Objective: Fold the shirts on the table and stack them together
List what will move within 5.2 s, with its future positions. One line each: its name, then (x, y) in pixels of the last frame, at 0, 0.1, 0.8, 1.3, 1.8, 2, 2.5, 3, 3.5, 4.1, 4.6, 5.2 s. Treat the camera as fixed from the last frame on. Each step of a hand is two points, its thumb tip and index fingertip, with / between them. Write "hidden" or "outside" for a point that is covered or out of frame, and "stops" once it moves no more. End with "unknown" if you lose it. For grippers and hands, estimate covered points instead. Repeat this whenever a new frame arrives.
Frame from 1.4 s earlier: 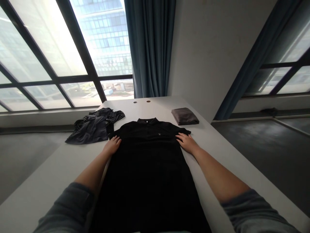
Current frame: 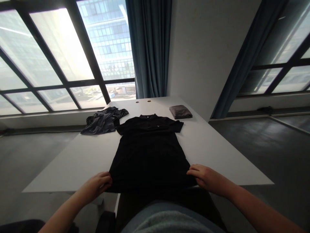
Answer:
black polo shirt: (150, 148) (150, 147) (151, 148) (154, 152) (163, 150) (164, 150) (155, 146) (147, 149) (145, 149) (146, 148) (147, 145) (153, 148)
left hand: (111, 183)/(111, 187) (112, 184)/(110, 188) (117, 182)/(119, 183) (144, 132)/(143, 130) (163, 121)/(160, 118) (165, 121)/(163, 117) (135, 120)/(132, 118) (122, 128)/(121, 128) (119, 128)/(118, 127) (132, 136)/(130, 131) (137, 121)/(137, 122) (137, 123)/(134, 120)
right hand: (199, 177)/(187, 176) (200, 174)/(190, 176) (193, 177)/(190, 180) (177, 125)/(176, 123) (180, 130)/(183, 125) (181, 129)/(185, 125) (180, 125)/(183, 121) (145, 120)/(142, 118) (140, 121)/(142, 118) (141, 121)/(142, 118) (142, 118)/(142, 117) (158, 120)/(160, 117)

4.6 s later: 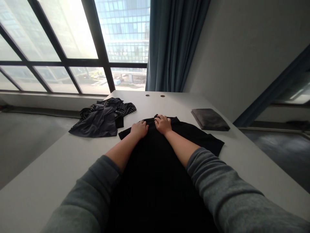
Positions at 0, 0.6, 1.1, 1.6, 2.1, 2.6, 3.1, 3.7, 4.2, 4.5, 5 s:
black polo shirt: (157, 162) (165, 164) (167, 168) (167, 168) (168, 169) (168, 169) (168, 168) (167, 167) (167, 168) (168, 168) (171, 172)
left hand: (148, 126)/(146, 125) (147, 126)/(143, 121) (122, 137)/(120, 131) (123, 134)/(119, 134) (131, 126)/(130, 121) (151, 144)/(152, 137) (149, 134)/(145, 135) (142, 121)/(139, 121) (148, 127)/(144, 122) (144, 127)/(141, 123) (140, 149)/(136, 140)
right hand: (156, 121)/(155, 118) (177, 126)/(178, 121) (209, 145)/(209, 140) (212, 143)/(220, 142) (212, 143)/(217, 136) (214, 142)/(214, 135) (211, 144)/(209, 139) (210, 143)/(207, 139) (210, 143)/(206, 139) (209, 142)/(210, 135) (210, 148)/(212, 139)

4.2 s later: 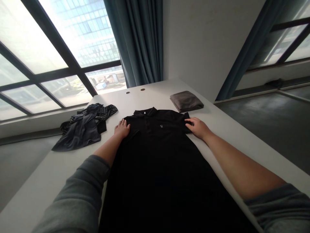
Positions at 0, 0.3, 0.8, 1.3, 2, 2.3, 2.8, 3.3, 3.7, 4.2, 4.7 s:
black polo shirt: (154, 157) (154, 157) (157, 159) (157, 158) (156, 158) (157, 159) (155, 161) (156, 167) (155, 172) (153, 176) (142, 170)
left hand: (130, 125)/(126, 121) (125, 126)/(123, 123) (124, 148)/(120, 140) (131, 153)/(129, 143) (131, 153)/(129, 143) (131, 153)/(129, 142) (135, 194)/(140, 175) (124, 228)/(129, 203) outside/(110, 221) outside outside
right hand: (186, 124)/(184, 121) (185, 123)/(186, 116) (188, 128)/(189, 119) (182, 124)/(178, 110) (166, 143)/(162, 132) (165, 144)/(161, 132) (182, 177)/(171, 159) (203, 227)/(187, 199) (203, 232)/(186, 201) (147, 169)/(146, 166) (115, 140)/(118, 135)

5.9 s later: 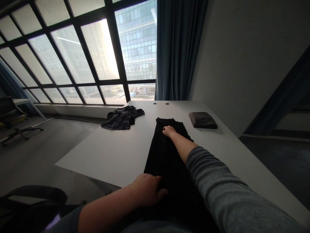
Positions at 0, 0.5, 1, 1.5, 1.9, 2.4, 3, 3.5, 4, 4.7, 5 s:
black polo shirt: (170, 155) (170, 154) (166, 147) (168, 142) (169, 142) (170, 140) (162, 141) stops
left hand: (166, 191)/(161, 182) (160, 172)/(160, 159) (156, 156)/(156, 146) (167, 157)/(170, 153) (199, 174)/(209, 179) (188, 165)/(188, 167) (159, 172)/(158, 172) (159, 172)/(164, 168) (159, 169)/(164, 158) (163, 128)/(160, 125) (161, 126)/(161, 127)
right hand: (162, 131)/(163, 129) (162, 130)/(165, 126) (161, 124)/(163, 120) (172, 117)/(173, 115) (180, 122)/(178, 121) (178, 117)/(177, 116) (163, 120)/(165, 118) (163, 118)/(166, 115) (170, 116)/(170, 115) (167, 119)/(167, 119) (167, 116)/(167, 116)

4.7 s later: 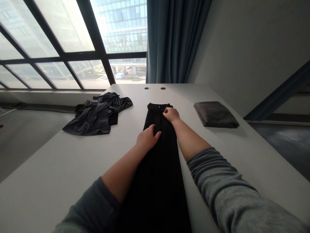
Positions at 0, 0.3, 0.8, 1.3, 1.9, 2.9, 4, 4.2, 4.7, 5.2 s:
black polo shirt: (157, 149) (158, 148) (159, 148) (158, 152) (156, 156) (156, 181) (155, 183) (156, 185) (155, 183) (158, 192)
left hand: (159, 133)/(155, 126) (156, 129)/(157, 129) (156, 132)/(155, 131) (156, 135)/(156, 128) (150, 192)/(152, 172) outside/(126, 231) outside/(126, 232) outside/(129, 228) outside/(131, 223) outside
right hand: (164, 113)/(164, 113) (164, 109)/(164, 109) (164, 115)/(160, 113) (160, 130)/(160, 122) (157, 207)/(155, 179) outside outside outside outside/(172, 227) outside

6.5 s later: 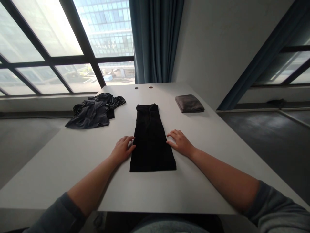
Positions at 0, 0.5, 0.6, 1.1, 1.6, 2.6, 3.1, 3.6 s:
black polo shirt: (151, 136) (151, 139) (151, 141) (152, 140) (151, 137) (151, 142) stops
left hand: (134, 144)/(135, 138) (139, 114)/(138, 112) (140, 111)/(138, 109) (142, 104)/(141, 102) (140, 102)/(139, 99) (134, 134)/(142, 131) (137, 123)/(137, 121) (151, 129)/(149, 119)
right hand: (167, 140)/(166, 136) (158, 113)/(158, 112) (157, 109)/(158, 110) (154, 103)/(157, 101) (155, 103)/(156, 100) (166, 130)/(159, 130) (157, 123)/(154, 118) (151, 129)/(153, 118)

